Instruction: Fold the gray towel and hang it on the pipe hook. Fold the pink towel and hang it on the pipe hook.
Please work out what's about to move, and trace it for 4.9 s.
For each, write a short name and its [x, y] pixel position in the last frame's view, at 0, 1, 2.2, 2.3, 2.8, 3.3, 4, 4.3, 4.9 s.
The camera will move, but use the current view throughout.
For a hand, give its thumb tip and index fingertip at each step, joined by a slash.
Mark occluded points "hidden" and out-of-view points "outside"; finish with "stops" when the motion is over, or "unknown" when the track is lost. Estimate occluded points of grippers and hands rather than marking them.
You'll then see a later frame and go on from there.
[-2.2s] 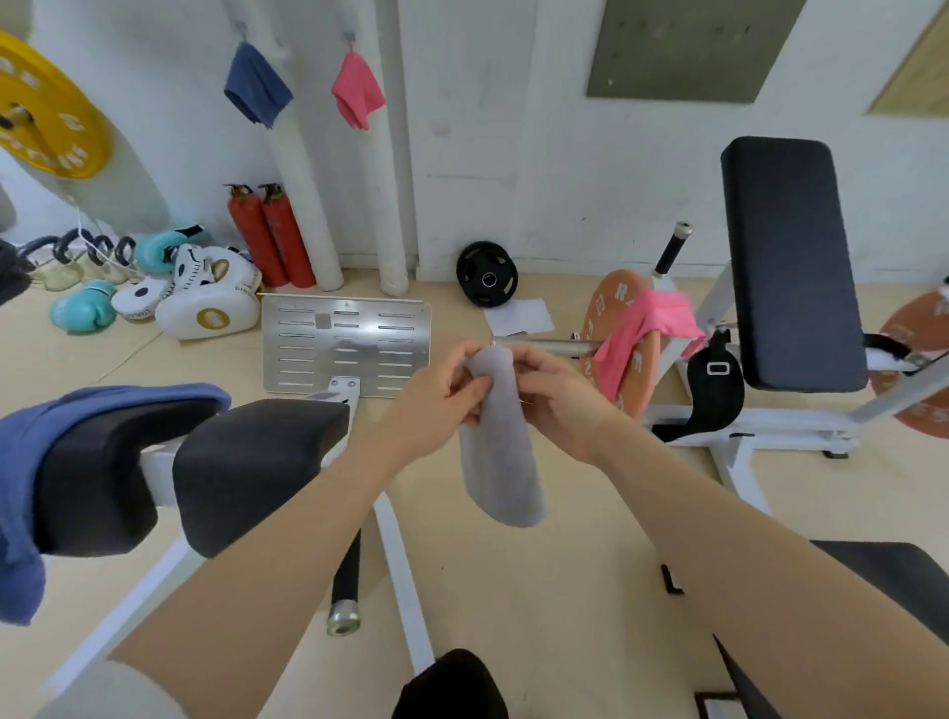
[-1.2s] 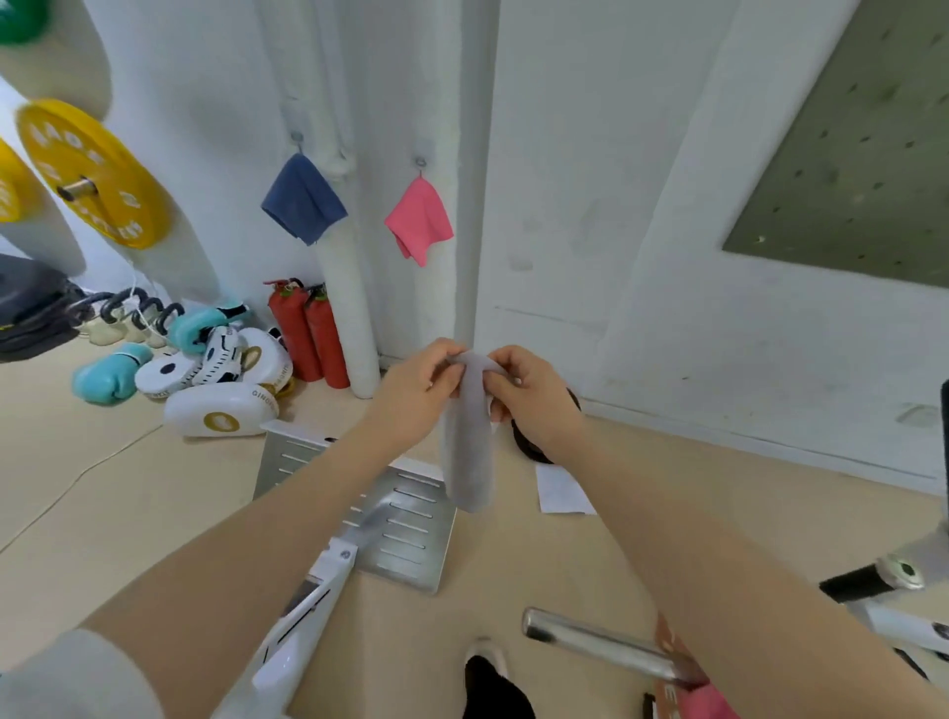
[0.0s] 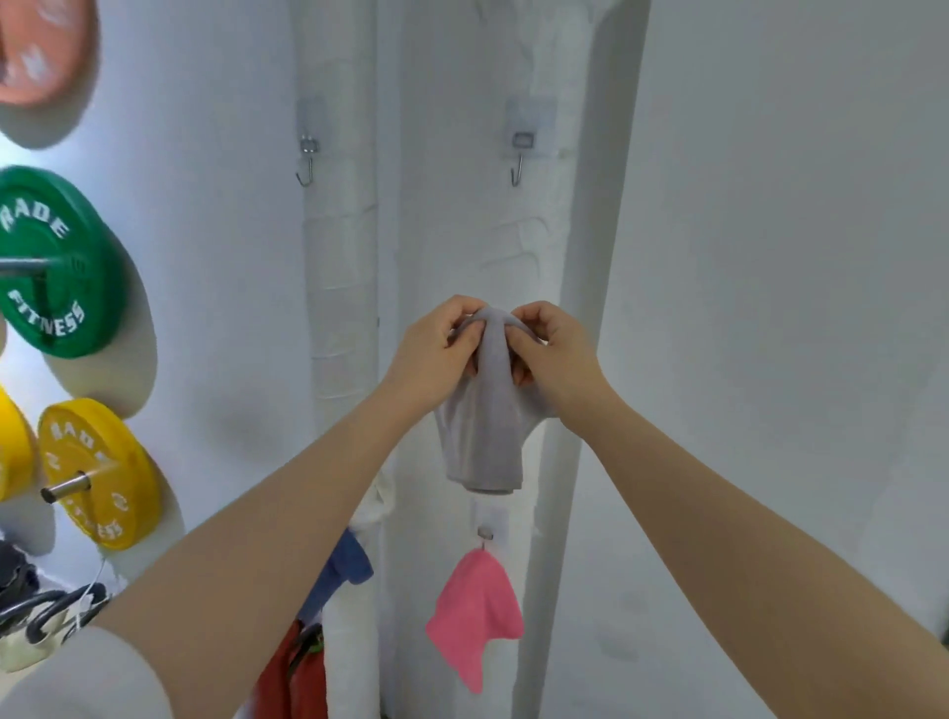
gray towel: [486, 403] [499, 261] hidden hidden hidden hidden hidden hidden hidden
left hand: [481, 311]/[496, 309] [494, 227]/[503, 237] outside outside unknown
right hand: [511, 322]/[508, 324] [535, 195]/[534, 207] outside outside unknown

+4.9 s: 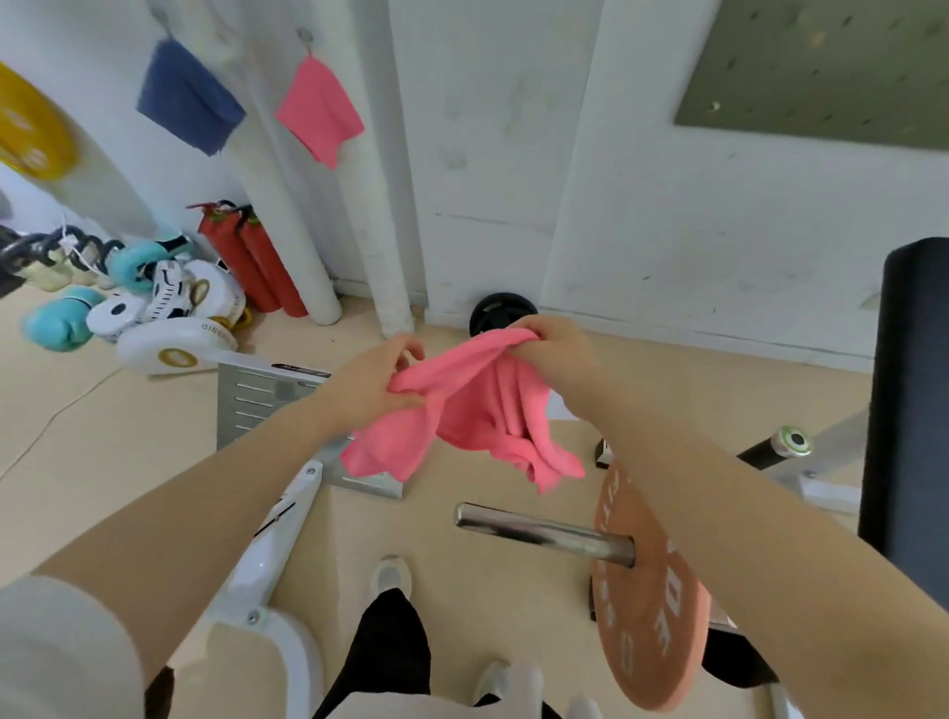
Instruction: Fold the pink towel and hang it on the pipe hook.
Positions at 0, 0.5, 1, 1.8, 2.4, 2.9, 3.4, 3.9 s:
pink towel: [472, 403] [415, 325] [384, 325] [378, 334] [420, 373] [481, 405] [505, 435] [497, 462]
left hand: [426, 399]/[424, 359] [333, 261]/[334, 253] [361, 288]/[324, 259] [363, 253]/[344, 260] [432, 312]/[399, 305] [429, 335]/[440, 326] [485, 322]/[497, 332] [501, 361]/[505, 358]
right hand: [510, 347]/[499, 347] [427, 305]/[430, 293] [363, 285]/[374, 274] [366, 265]/[369, 261] [418, 297]/[433, 305] [508, 320]/[504, 310] [488, 350]/[492, 344] [494, 369]/[494, 379]

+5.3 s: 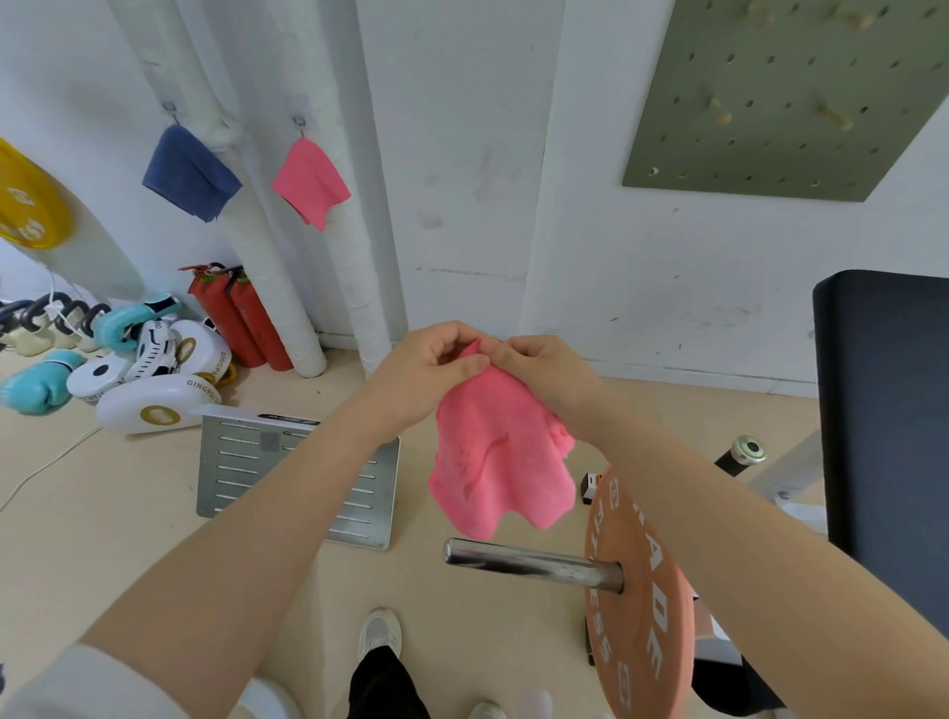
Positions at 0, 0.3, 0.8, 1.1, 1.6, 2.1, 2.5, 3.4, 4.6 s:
pink towel: [500, 445] [482, 461] [455, 449] [510, 411] [748, 505] outside [918, 512] [927, 514] [947, 498]
left hand: [484, 356]/[498, 346] [441, 323]/[456, 322] [400, 323]/[411, 316] [472, 332]/[481, 327] [754, 412]/[772, 420] outside [822, 430]/[825, 434] [840, 425]/[853, 427] [854, 414]/[870, 410]
right hand: [478, 341]/[481, 377] [476, 391]/[459, 389] [534, 481]/[524, 481] [623, 452]/[605, 451] [861, 479]/[842, 473] outside outside outside outside

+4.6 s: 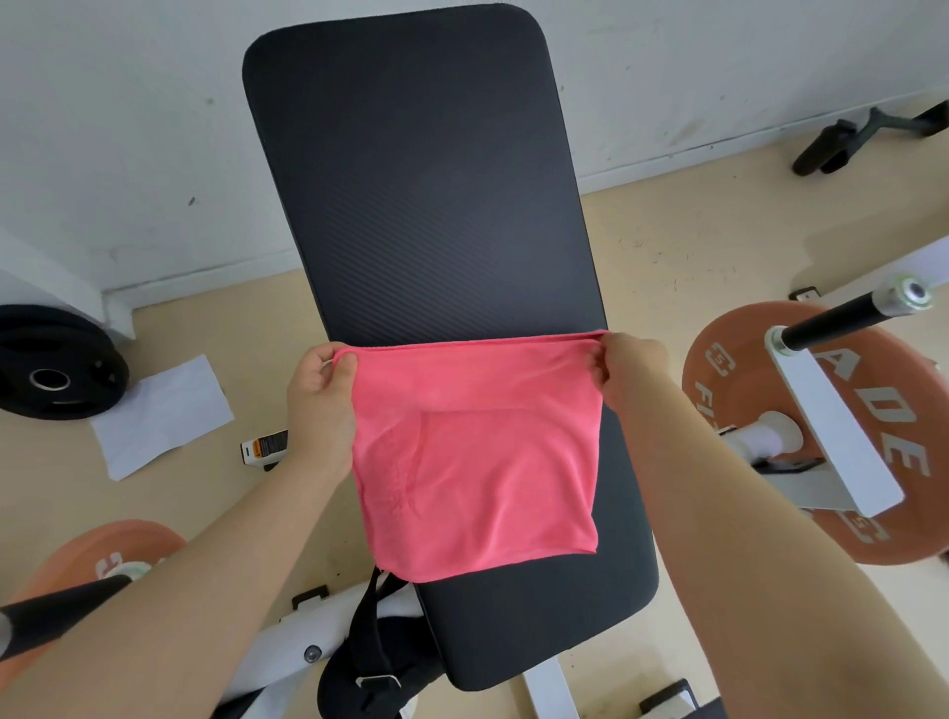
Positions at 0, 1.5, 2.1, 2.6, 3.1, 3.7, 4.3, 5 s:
pink towel: [477, 451] [465, 355] [478, 410] [487, 410] [486, 419] [485, 417] [487, 422] [484, 437]
left hand: [343, 354]/[352, 346] [401, 480]/[393, 490] [406, 502]/[355, 468] [390, 410]/[387, 370] [409, 405]/[392, 359] [442, 490]/[397, 369] [457, 558]/[457, 425] [465, 428]/[475, 348]
right hand: [600, 349]/[600, 344] [619, 466]/[609, 438] [621, 483]/[621, 457] [482, 538]/[467, 544] [501, 570]/[486, 578] [539, 514]/[572, 461] [532, 483]/[567, 437] [577, 345]/[603, 313]

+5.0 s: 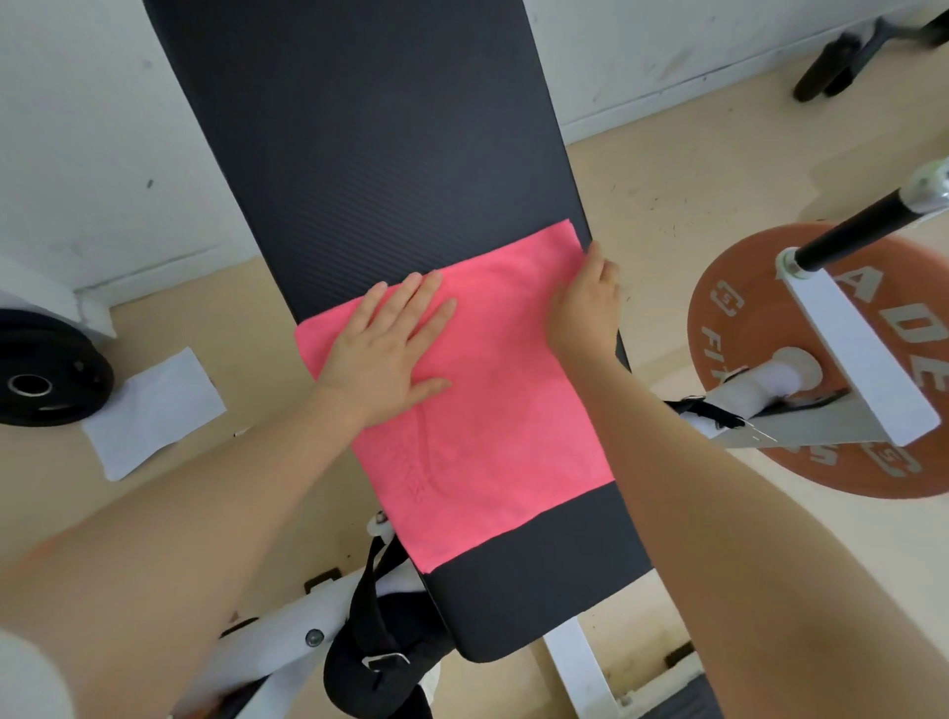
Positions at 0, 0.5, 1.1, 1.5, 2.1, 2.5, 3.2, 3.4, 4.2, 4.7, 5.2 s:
pink towel: [472, 394] [432, 423] [375, 461] [53, 551] hidden hidden hidden hidden hidden hidden hidden
left hand: [449, 386]/[451, 296] [330, 331]/[286, 298] [319, 373]/[329, 349] [33, 453]/[21, 430] unknown
right hand: [567, 284]/[594, 246] [472, 312]/[476, 306] [351, 353]/[334, 349] outside unknown

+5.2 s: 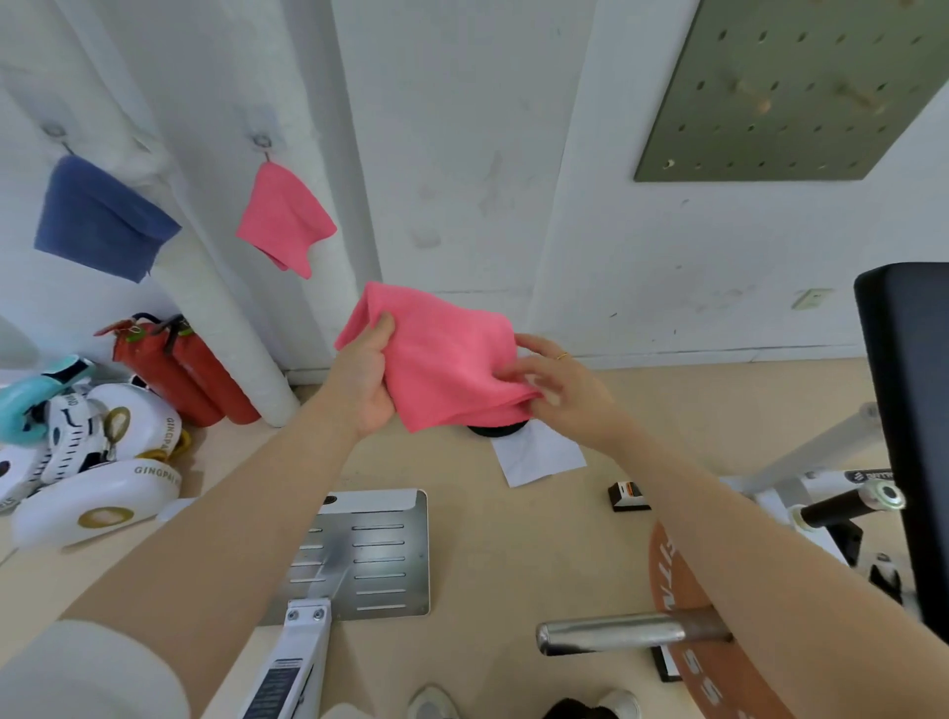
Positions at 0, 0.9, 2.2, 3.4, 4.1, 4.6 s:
pink towel: [442, 360] [439, 341] [329, 15] outside outside outside
left hand: [396, 310]/[415, 314] [387, 305]/[405, 294] outside outside outside outside
right hand: [524, 404]/[496, 367] [497, 299]/[495, 295] outside outside outside outside

